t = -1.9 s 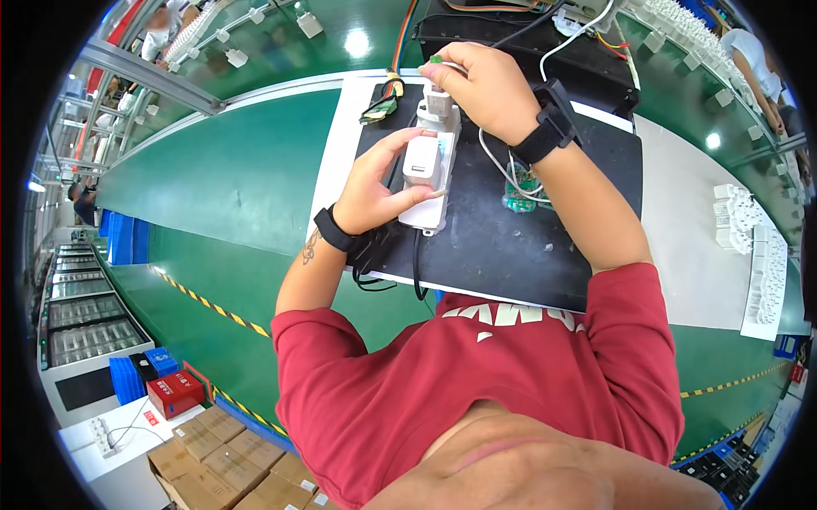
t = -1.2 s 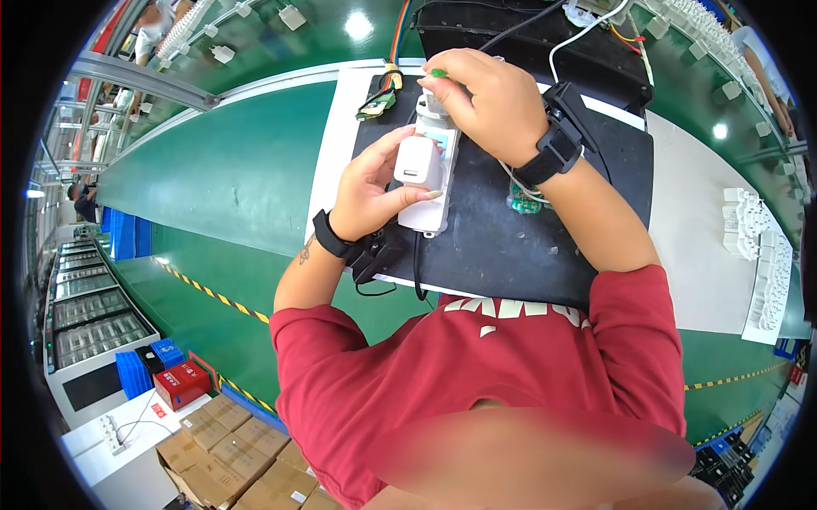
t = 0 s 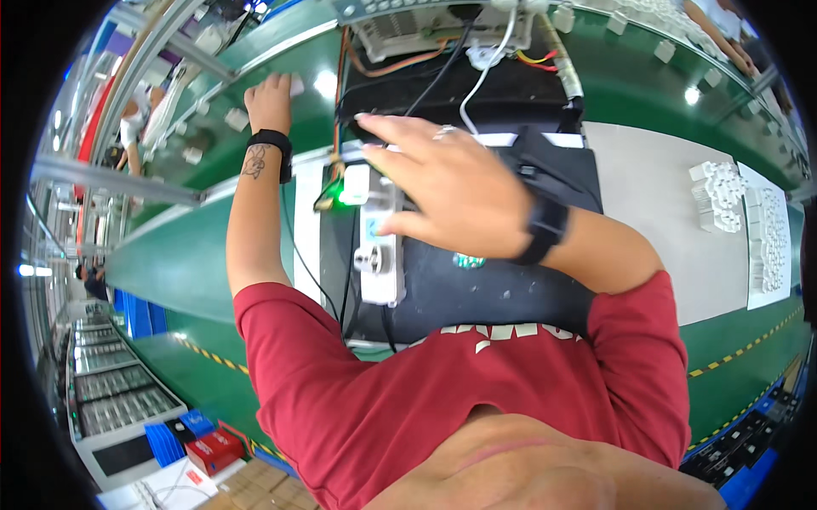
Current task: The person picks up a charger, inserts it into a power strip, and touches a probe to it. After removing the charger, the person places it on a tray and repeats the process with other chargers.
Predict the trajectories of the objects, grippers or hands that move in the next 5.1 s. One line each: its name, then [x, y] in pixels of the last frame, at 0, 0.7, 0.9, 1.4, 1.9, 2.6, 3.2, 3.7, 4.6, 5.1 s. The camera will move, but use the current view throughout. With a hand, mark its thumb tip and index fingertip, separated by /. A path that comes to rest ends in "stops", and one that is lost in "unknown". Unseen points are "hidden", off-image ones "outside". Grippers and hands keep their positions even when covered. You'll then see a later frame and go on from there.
white USB charger: hidden hidden hidden [540, 104] [303, 256] [345, 248] [365, 251] [367, 252] [357, 247] [359, 258]
green LED test probe on white cable: [347, 198] [347, 198] [347, 198] [347, 198] [347, 198] [356, 187] [351, 184] [348, 186] [353, 269] [351, 274]
left hand: [287, 92]/[288, 82] [317, 86]/[318, 83] [317, 85]/[318, 84] [252, 131]/[247, 113] [310, 267]/[283, 227] [355, 263]/[330, 215] [382, 273]/[362, 226] [383, 276]/[366, 230] [384, 258]/[368, 223] [352, 266]/[348, 198]
right hand: [397, 207]/[384, 151] [547, 20]/[566, 15] [555, 19]/[569, 21] [553, 127]/[563, 88] [379, 221]/[333, 200] [377, 185]/[363, 166] [361, 194]/[351, 176] [356, 192]/[338, 178] [355, 264]/[356, 254] [367, 274]/[351, 238]

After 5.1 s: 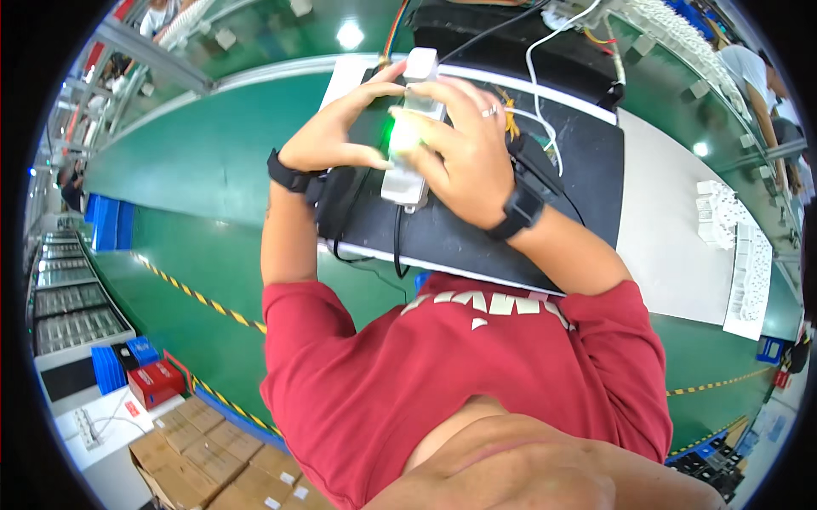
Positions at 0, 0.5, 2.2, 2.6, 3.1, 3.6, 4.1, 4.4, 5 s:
white USB charger: [421, 65] [360, 8] hidden [304, 7] stops
white USB charger: [411, 131] [411, 131] [411, 131] [411, 131] [411, 131] [411, 131] [411, 131] [411, 131] [335, 77]
white USB charger: hidden hidden [354, 4] [406, 56] [423, 71] stops
green LED test probe on white cable: [402, 136] [392, 137] [392, 137] [392, 137] [389, 133] [397, 130] [432, 39] [416, 52] [425, 64]
left hand: [388, 147]/[406, 81] [375, 33]/[373, 5] [340, 13]/outside [408, 73]/[408, 37] [374, 82]/[418, 52] [405, 156]/[421, 52] [394, 157]/[417, 55] [373, 167]/[397, 62] [368, 114]/[336, 45]
right hand: [412, 149]/[411, 105] [648, 77]/[652, 69] [403, 26]/[373, 1] [473, 52]/[455, 28] [395, 154]/[395, 131] [398, 143]/[402, 124] [425, 49]/[425, 56] [417, 64]/[419, 53] [438, 91]/[442, 41]

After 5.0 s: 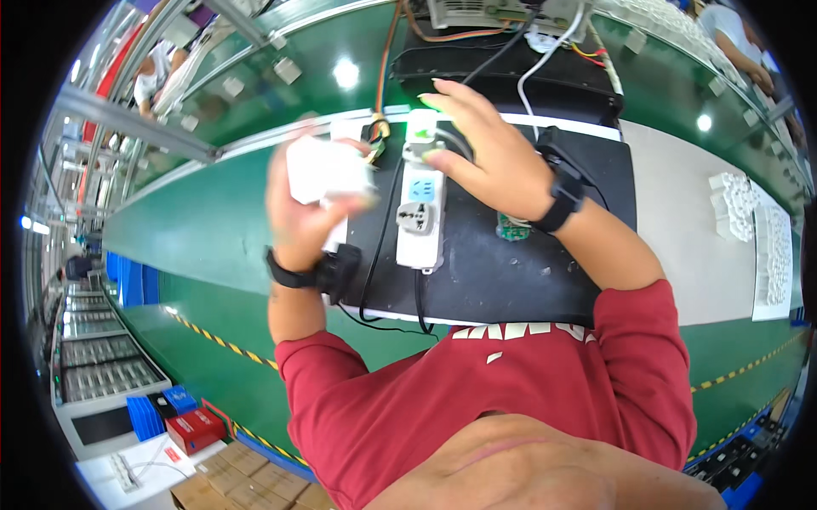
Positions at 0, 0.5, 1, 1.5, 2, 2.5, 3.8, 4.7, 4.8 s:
white USB charger: [327, 171] [332, 104] [338, 58] [345, 26] hidden hidden hidden hidden hidden
white USB charger: [421, 129] [421, 129] [421, 129] [421, 129] [421, 129] [421, 129] [421, 129] [329, 51] [328, 50]
white USB charger: hidden [628, 37] [625, 38] [647, 99] [341, 184] [407, 207] [402, 199] [409, 212] [409, 212]
green LED test probe on white cable: [421, 131] [421, 131] [421, 131] [421, 131] [421, 131] [421, 131] [395, 210] [399, 221] [399, 221]
left hand: [368, 198]/[322, 126] [339, 49]/[342, 47] [339, 63]/[345, 58] [283, 75]/[255, 54] [328, 199]/[309, 151] [416, 228]/[396, 174] [417, 217]/[408, 186] [342, 83]/[338, 52] [329, 72]/[330, 42]
right hand: [436, 154]/[431, 97] [644, 71]/[660, 66] [615, 36]/[630, 37] [641, 124]/[660, 82] [463, 176]/[449, 140] [470, 139]/[460, 105] [402, 216]/[409, 206] [607, 118]/[611, 105] [620, 98]/[623, 91]

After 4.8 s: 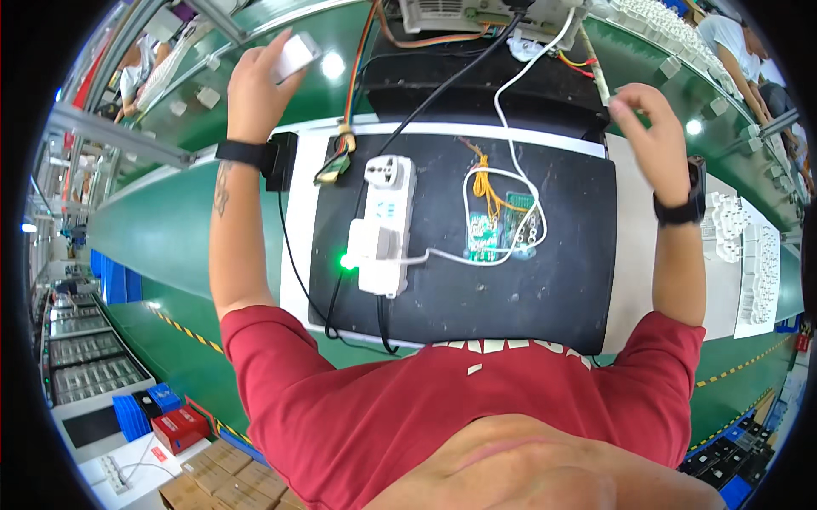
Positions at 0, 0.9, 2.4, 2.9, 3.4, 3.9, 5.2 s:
white USB charger: [295, 55] [280, 67] [280, 67] [280, 67] [280, 67] [280, 67] hidden
white USB charger: hidden [658, 65] [275, 148] [367, 135] [376, 154] stops
green LED test probe on white cable: [351, 261] [351, 261] [351, 261] [351, 261] [351, 254] [350, 242] [356, 242]
left hand: [294, 80]/[295, 48] [291, 69]/[305, 46] [176, 196]/[222, 119] [369, 156]/[362, 107] [332, 194]/[365, 120] [326, 214]/[369, 124] [349, 193]/[333, 112]
right hand: [609, 115]/[613, 106] [650, 79]/[666, 78] [292, 178]/[244, 157] [413, 125]/[394, 114] [368, 263]/[354, 249] [355, 247]/[357, 236] [360, 225]/[361, 217]

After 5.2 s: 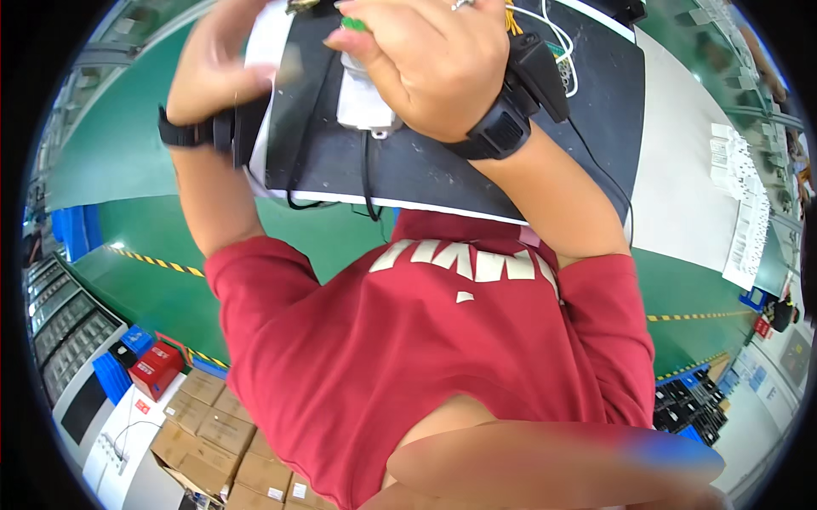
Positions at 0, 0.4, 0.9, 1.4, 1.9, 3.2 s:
white USB charger: [359, 54] [370, 37] [369, 37] [374, 36] hidden hidden
green LED test probe on white cable: [355, 24] outside outside outside outside hidden
left hand: outside [380, 79]/outside [382, 81]/[374, 12] [386, 83]/[379, 1] unknown
right hand: [357, 20]/outside outside outside outside outside [694, 211]/[697, 186]

